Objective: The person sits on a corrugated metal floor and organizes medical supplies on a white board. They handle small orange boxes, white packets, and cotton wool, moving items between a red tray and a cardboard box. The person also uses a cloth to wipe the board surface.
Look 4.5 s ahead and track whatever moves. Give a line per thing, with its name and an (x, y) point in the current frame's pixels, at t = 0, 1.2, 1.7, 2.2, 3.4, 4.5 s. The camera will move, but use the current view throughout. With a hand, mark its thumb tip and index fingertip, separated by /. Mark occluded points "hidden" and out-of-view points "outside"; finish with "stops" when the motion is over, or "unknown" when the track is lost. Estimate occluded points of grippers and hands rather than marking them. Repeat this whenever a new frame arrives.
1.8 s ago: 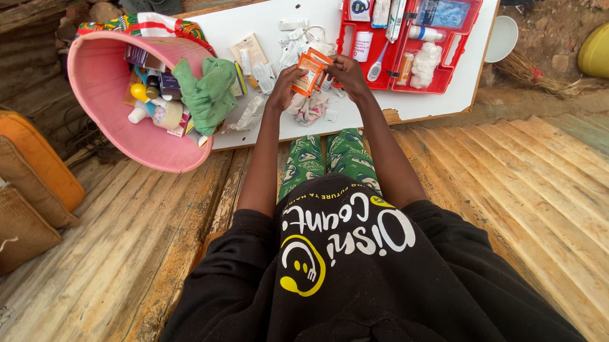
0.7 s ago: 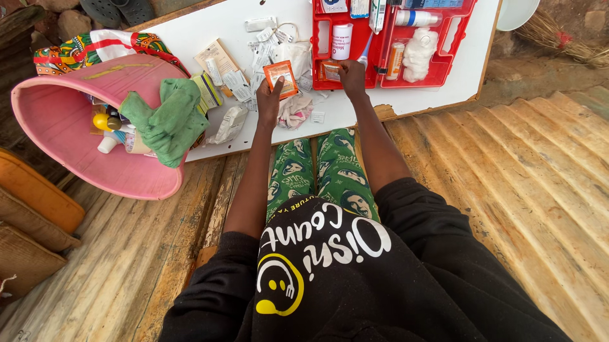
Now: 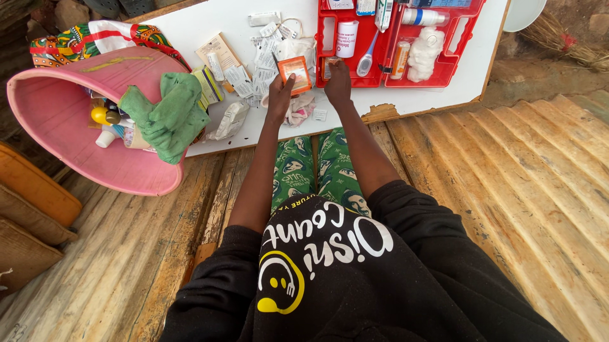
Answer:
orange sachet: (294, 75) (332, 80) (333, 69) (336, 64) stops
pale pink cloth: (300, 109) (300, 109) (300, 109) (300, 109) (286, 122) (262, 110)
white face mask: (298, 50) (298, 50) (298, 50) (298, 50) (279, 53) (293, 57)
left hand: (293, 75)/(297, 73) (322, 85)/(323, 81) (316, 88)/(311, 76) (313, 87)/(310, 78) (280, 137)/(281, 142) (287, 89)/(259, 63)
right hand: (333, 76)/(329, 60) (335, 79)/(336, 81) (336, 68)/(343, 70) (330, 77)/(327, 74) (301, 53)/(284, 24) (304, 63)/(300, 28)

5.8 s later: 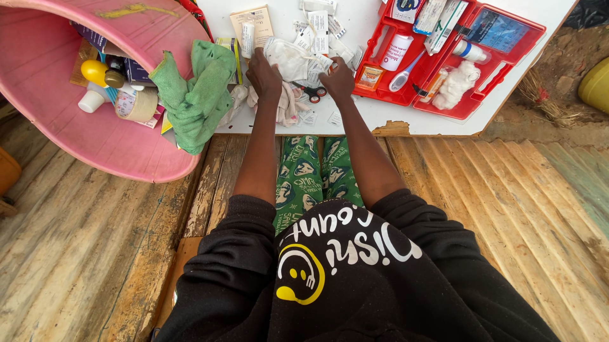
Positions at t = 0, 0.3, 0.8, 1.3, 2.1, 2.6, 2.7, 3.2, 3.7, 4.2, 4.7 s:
orange sachet: hidden hidden (318, 64) (342, 63) (341, 61) (345, 62) (343, 65) (384, 73) (360, 108) (379, 81) (360, 78)
orange sachet: hidden hidden (320, 69) (335, 74) (329, 74) (330, 74) (329, 76) (322, 75) (344, 93) (334, 76) (331, 82)
left hand: (275, 66)/(263, 53) (275, 68)/(262, 53) (273, 70)/(261, 57) (273, 72)/(258, 48) (325, 91)/(320, 67) (330, 81)/(319, 57) (336, 83)/(332, 67) (328, 78)/(323, 67) (346, 91)/(343, 94) (336, 75)/(334, 77) (334, 83)/(329, 88)
right hand: (323, 77)/(332, 63) (328, 60)/(323, 61) (317, 73)/(320, 66) (345, 72)/(348, 67) (342, 69)/(343, 59) (344, 70)/(345, 62) (348, 70)/(343, 67) (400, 75)/(392, 72) (365, 110)/(363, 100) (387, 84)/(385, 78) (365, 73)/(370, 73)

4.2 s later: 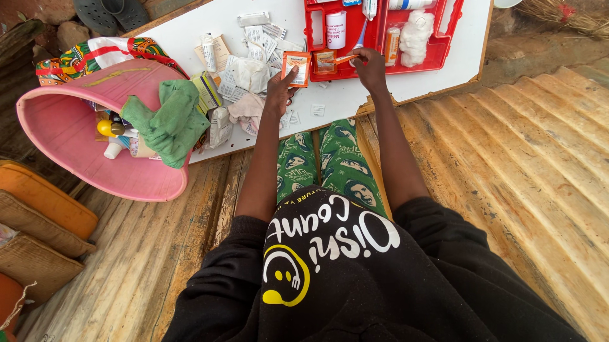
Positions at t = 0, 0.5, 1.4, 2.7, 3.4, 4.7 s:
orange sachet: (344, 59) (331, 63) (325, 58) hidden hidden hidden
orange sachet: (296, 69) (296, 76) (321, 79) (329, 59) (330, 57) (326, 62)
white face mask: (250, 74) (250, 74) (250, 74) (250, 74) (250, 74) (266, 70)
left hand: (295, 69)/(298, 71) (296, 76)/(298, 82) (318, 82)/(313, 76) (317, 95)/(321, 71) (311, 95)/(314, 72) (269, 80)/(247, 69)
right hand: (353, 59)/(350, 54) (333, 56)/(339, 54) (326, 80)/(328, 74) (327, 79)/(326, 58) (324, 78)/(322, 65) (283, 96)/(282, 73)

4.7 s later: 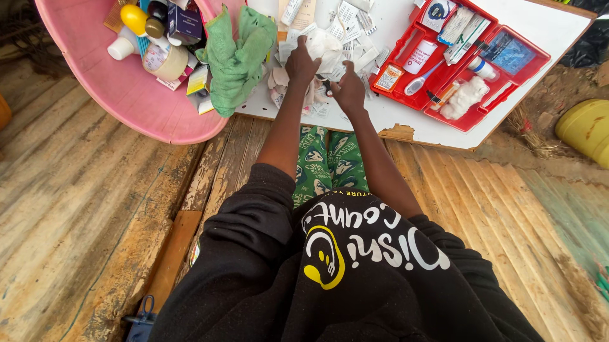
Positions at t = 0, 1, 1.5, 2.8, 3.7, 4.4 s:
pale pink cloth: (280, 87) (306, 94) (299, 120) (323, 81) (324, 91) (335, 83)
white face mask: (324, 49) (364, 41) stops
white wrapped bandage roll: (292, 10) (292, 10) (292, 10) outside (321, 49) (331, 67)
left hand: (320, 60)/(304, 37) (296, 84)/(299, 73) (299, 139)/(298, 134) (303, 15)/outside (313, 44)/(318, 35) (321, 56)/(336, 58)
right hand: (332, 84)/(344, 63) (369, 49)/(390, 27) (305, 133)/(297, 109) (343, 86)/(349, 71) (331, 106)/(337, 99) (344, 76)/(349, 55)

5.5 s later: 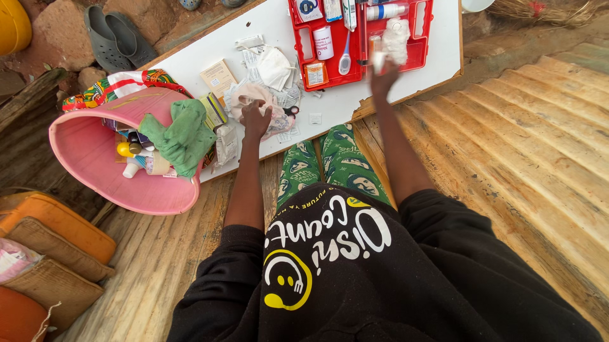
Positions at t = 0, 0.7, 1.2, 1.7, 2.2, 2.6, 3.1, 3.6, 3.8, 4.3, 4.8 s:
white wrapped bandage roll: (379, 61) (390, 75) (325, 93) (364, 55) (358, 50) (360, 55) (362, 55) (360, 52) (360, 50) hidden hidden
left hand: (272, 108)/(265, 103) (338, 61)/(329, 55) (317, 70)/(311, 55) (315, 69)/(329, 46) (332, 71)/(348, 52) (338, 70)/(360, 49) (344, 65)/(358, 48) (342, 68)/(351, 53) (345, 66)/(355, 47) (357, 63)/(368, 31) (367, 57)/(383, 27)
right hand: (369, 58)/(391, 55) (387, 76)/(383, 74) (326, 99)/(327, 90) (362, 60)/(370, 50) (357, 58)/(363, 53) (359, 64)/(366, 59) (369, 56)/(374, 50) (359, 59)/(366, 58) (362, 59)/(368, 56) (366, 60)/(368, 47) (383, 55)/(387, 47)

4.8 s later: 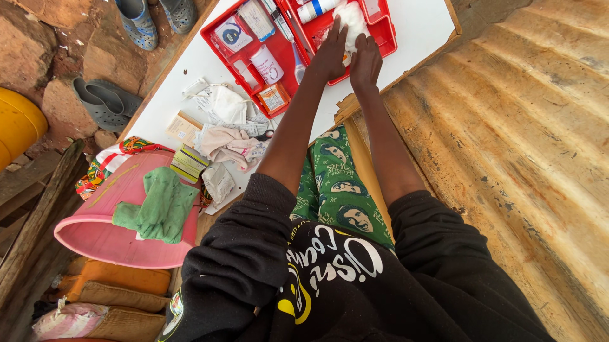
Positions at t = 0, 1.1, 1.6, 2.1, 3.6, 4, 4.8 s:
pale pink cloth: (228, 146) (228, 146) (228, 146) (241, 150) (254, 163) (254, 163) (250, 159)
left hand: (340, 62)/(348, 21) (300, 137)/(299, 125) (253, 167)/(242, 162) (249, 156)/(242, 149) (264, 136)/(267, 143) (268, 121)/(269, 127) (259, 154)/(248, 161)
right hand: (357, 55)/(357, 47) (318, 77)/(323, 54) (255, 150)/(247, 142) (262, 164)/(257, 152) (289, 152)/(295, 144) (301, 143)/(307, 134) (310, 113)/(315, 109)

